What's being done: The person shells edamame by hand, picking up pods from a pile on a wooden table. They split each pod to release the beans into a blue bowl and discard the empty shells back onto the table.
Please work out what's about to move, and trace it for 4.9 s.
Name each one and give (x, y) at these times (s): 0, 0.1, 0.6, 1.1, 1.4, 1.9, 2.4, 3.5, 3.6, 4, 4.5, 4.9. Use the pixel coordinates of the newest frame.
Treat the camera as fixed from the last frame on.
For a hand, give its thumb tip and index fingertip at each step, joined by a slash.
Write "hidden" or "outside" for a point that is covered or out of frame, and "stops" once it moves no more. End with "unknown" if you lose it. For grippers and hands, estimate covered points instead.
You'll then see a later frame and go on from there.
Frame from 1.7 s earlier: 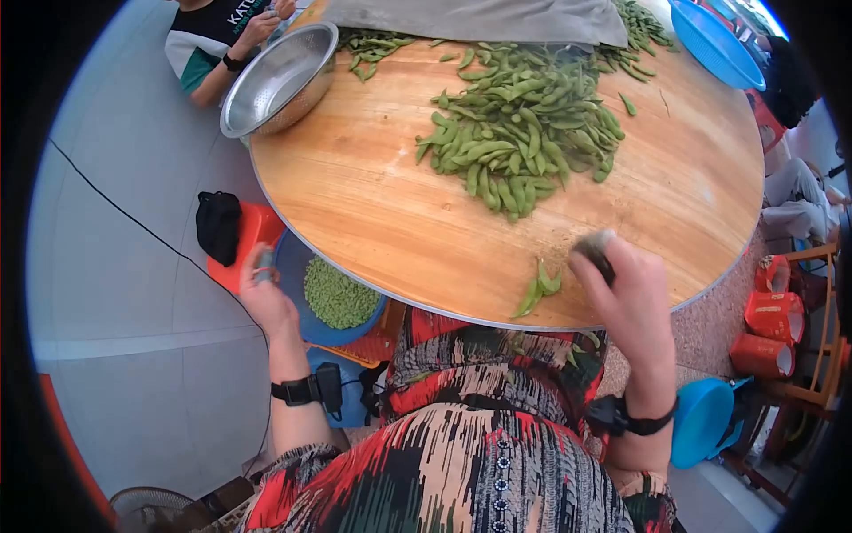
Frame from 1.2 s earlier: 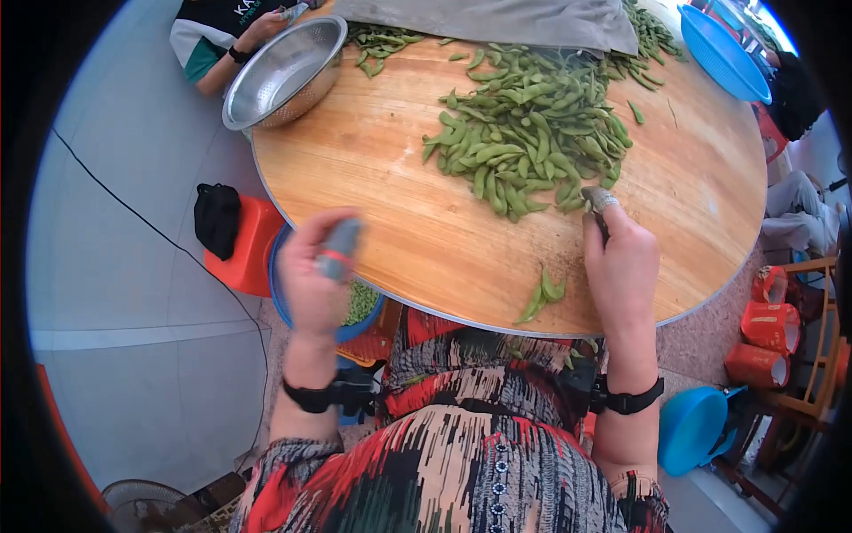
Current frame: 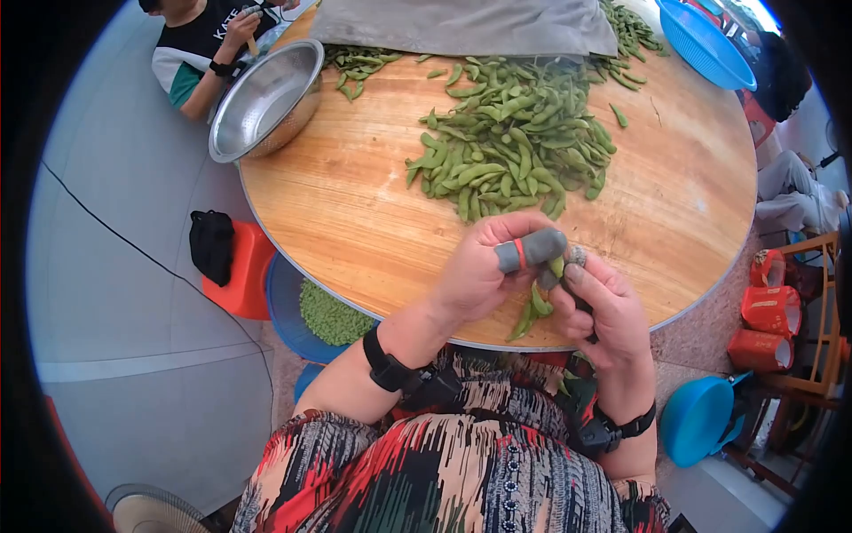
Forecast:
small dark-handled knife: (579, 302) (580, 301) (623, 248) (578, 290) (557, 272) (552, 280) (547, 287) (558, 312) (552, 308) (570, 284) (583, 226) (582, 253)
green edamame pod: (555, 264) (558, 263) (548, 272) (537, 282) (531, 287) hidden hidden hidden hidden hidden hidden hidden
green edamame pod: hidden hidden hidden hidden hidden (520, 257) (516, 259) (534, 280) (530, 279) (531, 261) hidden hidden
green edamame pod: hidden hidden hidden hidden hidden hidden (555, 214) (555, 214) (555, 214) (555, 214) (553, 219) (550, 238)
left hand: (545, 238)/(552, 231) (551, 254)/(563, 241) (571, 268)/(585, 233) (517, 319)/(564, 298) (517, 278)/(524, 260) (401, 185)/(421, 197) (508, 237)/(513, 237) (534, 256)/(533, 259) (529, 261)/(532, 257) (539, 268)/(538, 253) (491, 238)/(505, 220) (547, 325)/(568, 305)
right hand: (575, 267)/(561, 268) (573, 269)/(559, 272) (599, 240)/(592, 244) (553, 293)/(552, 297) (543, 257)/(535, 265) (531, 265)/(548, 263) (535, 263)/(537, 285) (552, 287)/(537, 294) (549, 281)/(535, 291) (542, 270)/(536, 279) (571, 220)/(572, 204) (565, 255)/(573, 249)

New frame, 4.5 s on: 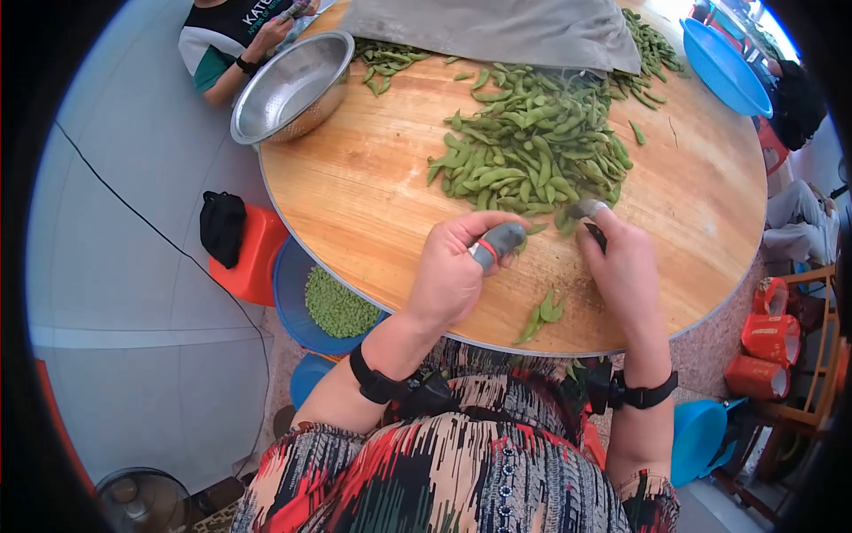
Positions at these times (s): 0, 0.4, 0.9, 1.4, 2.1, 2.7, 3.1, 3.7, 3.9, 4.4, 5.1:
small dark-handled knife: (596, 236) (594, 262) (592, 310) (583, 319) (598, 286) (603, 279) (580, 325) (582, 246) (581, 227) (602, 279) (568, 308)
green edamame pod: (568, 227) (565, 245) (569, 280) (566, 283) (563, 250) (558, 278) (542, 366) hidden hidden hidden hidden
green edamame pod: hidden hidden hidden hidden hidden hidden hidden (560, 218) (568, 218) (567, 278) (551, 283)
left hand: (509, 239)/(524, 223) (556, 329)/(577, 311) (564, 266)/(569, 252) (561, 273)/(572, 272) (574, 273)/(575, 245) (562, 287)/(574, 222) (497, 242)/(497, 224) (508, 222)/(503, 209) (532, 241)/(531, 233) (564, 257)/(563, 244) (539, 266)/(546, 262)
right hand: (586, 229)/(588, 214) (578, 263)/(586, 258) (593, 281)/(583, 307) (578, 291)/(564, 296) (576, 271)/(570, 267) (576, 274)/(569, 272) (557, 299)/(553, 297) (573, 226)/(588, 224) (573, 226)/(587, 230) (582, 268)/(577, 270) (565, 277)/(550, 280)

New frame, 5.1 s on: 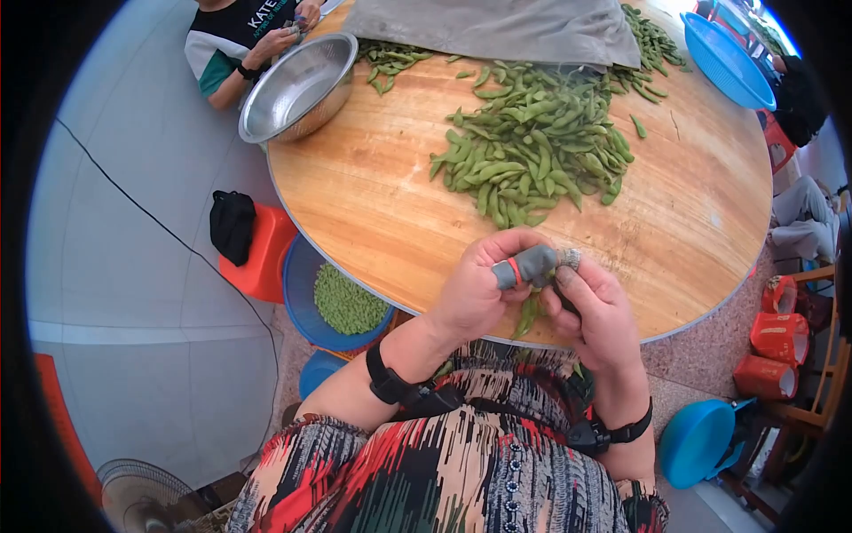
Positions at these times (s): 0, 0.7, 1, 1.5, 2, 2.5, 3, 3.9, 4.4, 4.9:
small dark-handled knife: (566, 298) (556, 264) (558, 274) (561, 291) (563, 308) (563, 310) (570, 305) (584, 297) (590, 309) (606, 280)
green edamame pod: (549, 273) (488, 239) (500, 270) hidden hidden hidden hidden hidden hidden hidden
green edamame pod: hidden hidden (537, 238) (558, 291) (541, 282) (535, 290) (521, 250) hidden hidden hidden
green edamame pod: hidden hidden hidden hidden hidden hidden hidden (561, 269) (572, 286) (575, 236)
handful of shelled beans: hidden hidden hidden (507, 271) (495, 266) hidden hidden (515, 247) (527, 250) (538, 252)
left hand: (536, 256)/(543, 252) (484, 254)/(487, 243) (481, 267)/(499, 249) (546, 281)/(552, 265) (530, 268)/(529, 255) (535, 272)/(540, 261) (493, 262)/(496, 251) (553, 252)/(554, 243) (566, 263)/(574, 264) (574, 257)/(573, 223)
right hand: (563, 268)/(548, 270) (522, 258)/(529, 255) (537, 242)/(547, 236) (579, 273)/(570, 288) (562, 279)/(543, 291) (556, 280)/(542, 285) (519, 266)/(518, 268) (579, 271)/(569, 283) (585, 277)/(576, 290) (585, 268)/(578, 265)

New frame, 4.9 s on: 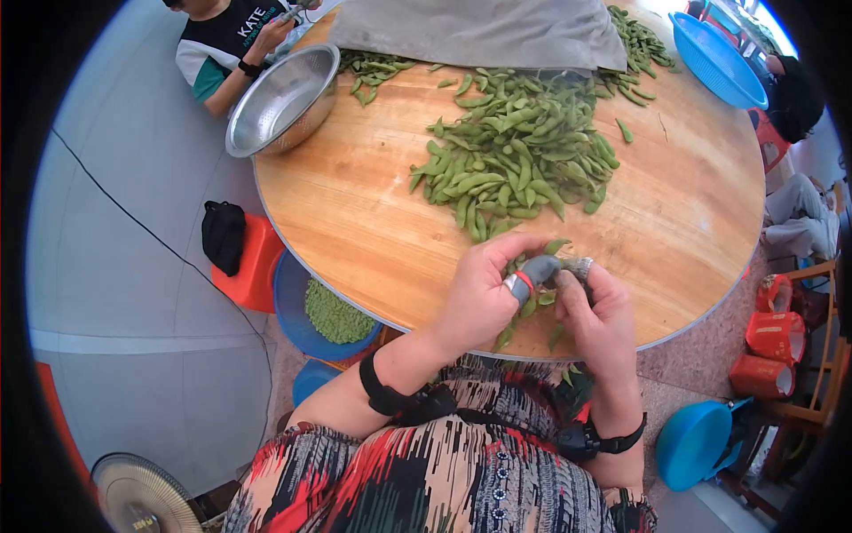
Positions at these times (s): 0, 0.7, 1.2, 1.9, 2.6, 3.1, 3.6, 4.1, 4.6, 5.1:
small dark-handled knife: (587, 292) (586, 290) (559, 307) (559, 321) (558, 299) (568, 284) (577, 269) (554, 315) (557, 303) (566, 295)
green edamame pod: hidden (537, 267) (532, 269) (531, 274) (506, 270) hidden hidden hidden hidden hidden
green edamame pod: hidden hidden hidden hidden hidden (496, 229) (542, 247) (525, 281) (529, 278) (544, 261)
handful of shelled beans: (515, 265) hidden hidden hidden (481, 280) (415, 247) (479, 285) (480, 265) (486, 257) hidden
left hand: (553, 270)/(552, 235) (519, 257)/(540, 224) (530, 251)/(533, 245) (516, 270)/(532, 264) (520, 293)/(523, 272) (437, 255)/(447, 230) (524, 298)/(535, 271) (520, 258)/(523, 258) (526, 259)/(525, 256) (531, 244)/(540, 238)
right hand: (565, 280)/(557, 278) (550, 283)/(552, 277) (555, 278)/(545, 295) (555, 293)/(537, 298) (533, 293)/(529, 298) (500, 243)/(524, 238) (550, 264)/(550, 256) (554, 284)/(542, 312) (553, 279)/(547, 305) (557, 267)/(547, 276)

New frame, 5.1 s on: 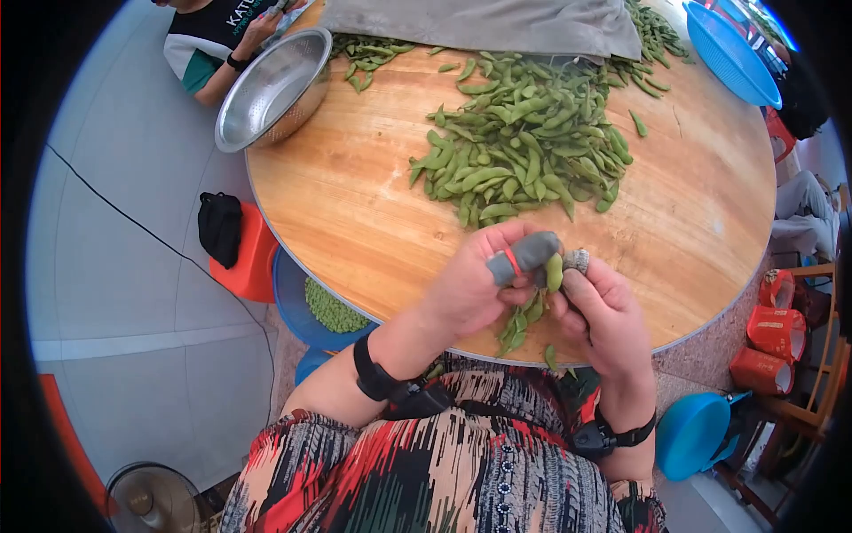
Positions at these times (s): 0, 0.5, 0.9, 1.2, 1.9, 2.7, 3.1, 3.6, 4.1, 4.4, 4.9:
small dark-handled knife: (575, 306) (574, 269) (578, 256) (586, 315) (578, 273) (567, 318) (578, 300) (589, 280) (601, 260) (565, 254) (586, 344)
green edamame pod: (554, 270) (544, 238) hidden hidden hidden hidden hidden hidden hidden hidden hidden
green edamame pod: hidden hidden (550, 242) (546, 248) (536, 262) (537, 265) (513, 285) hidden hidden hidden hidden
bunch of empty pod shells: (520, 321) (520, 321) (520, 321) (520, 321) (520, 321) (520, 321) (520, 321) (520, 321) (520, 321) (528, 390) hidden
green edamame pod: hidden hidden hidden hidden hidden hidden hidden hidden hidden (557, 245) (568, 274)
left hand: (541, 255)/(550, 245) (539, 247)/(552, 227) (489, 247)/(508, 218) (242, 259)/(239, 232) (482, 283)/(505, 263) (532, 277)/(538, 260) (522, 310)/(525, 292) (368, 213)/(391, 184) (433, 227)/(469, 184) (515, 363)/(555, 364) (544, 287)/(572, 260)
right hand: (567, 275)/(556, 286) (551, 269)/(565, 261) (553, 253)/(566, 247) (545, 332)/(554, 320) (558, 266)/(570, 260) (558, 290)/(546, 304) (528, 303)/(518, 305) (482, 246)/(506, 239) (583, 248)/(589, 245) (548, 252)/(570, 246) (579, 293)/(563, 284)

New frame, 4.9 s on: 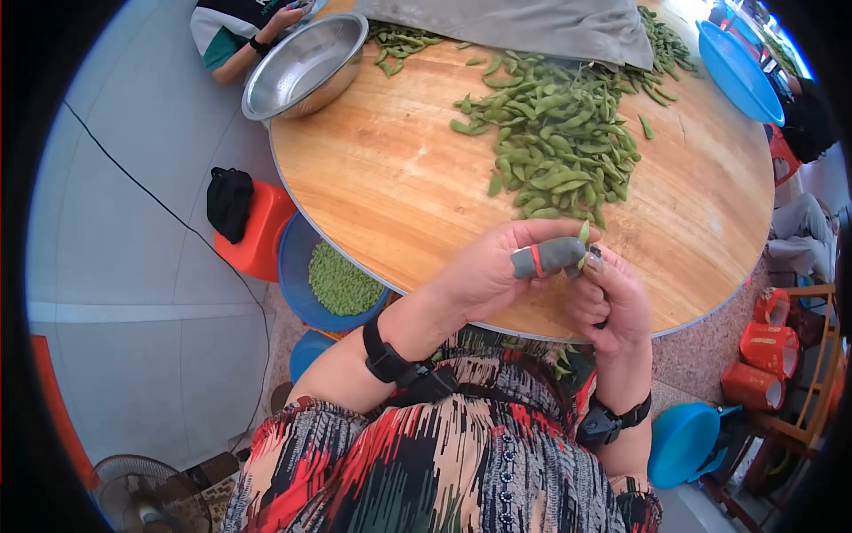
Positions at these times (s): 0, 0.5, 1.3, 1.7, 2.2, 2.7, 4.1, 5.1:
small dark-handled knife: (598, 309) (590, 296) (597, 275) (591, 287) (583, 304) (598, 247) (601, 244) (567, 303)
green edamame pod: (583, 243) (567, 253) (554, 237) (564, 249) hidden hidden hidden hidden
green edamame pod: hidden hidden hidden hidden hidden hidden (570, 223) (545, 269)
left hand: (564, 249)/(586, 232) (562, 230)/(569, 231) (575, 268)/(568, 254) (554, 245)/(580, 233) (542, 271)/(584, 238) (518, 227)/(527, 218) (530, 232)/(543, 217) (546, 251)/(551, 247)
right hand: (593, 261)/(578, 254) (585, 265)/(575, 287) (572, 260)/(563, 262) (572, 272)/(557, 275) (586, 246)/(572, 239) (587, 239)/(601, 234) (578, 234)/(590, 214) (561, 271)/(543, 268)

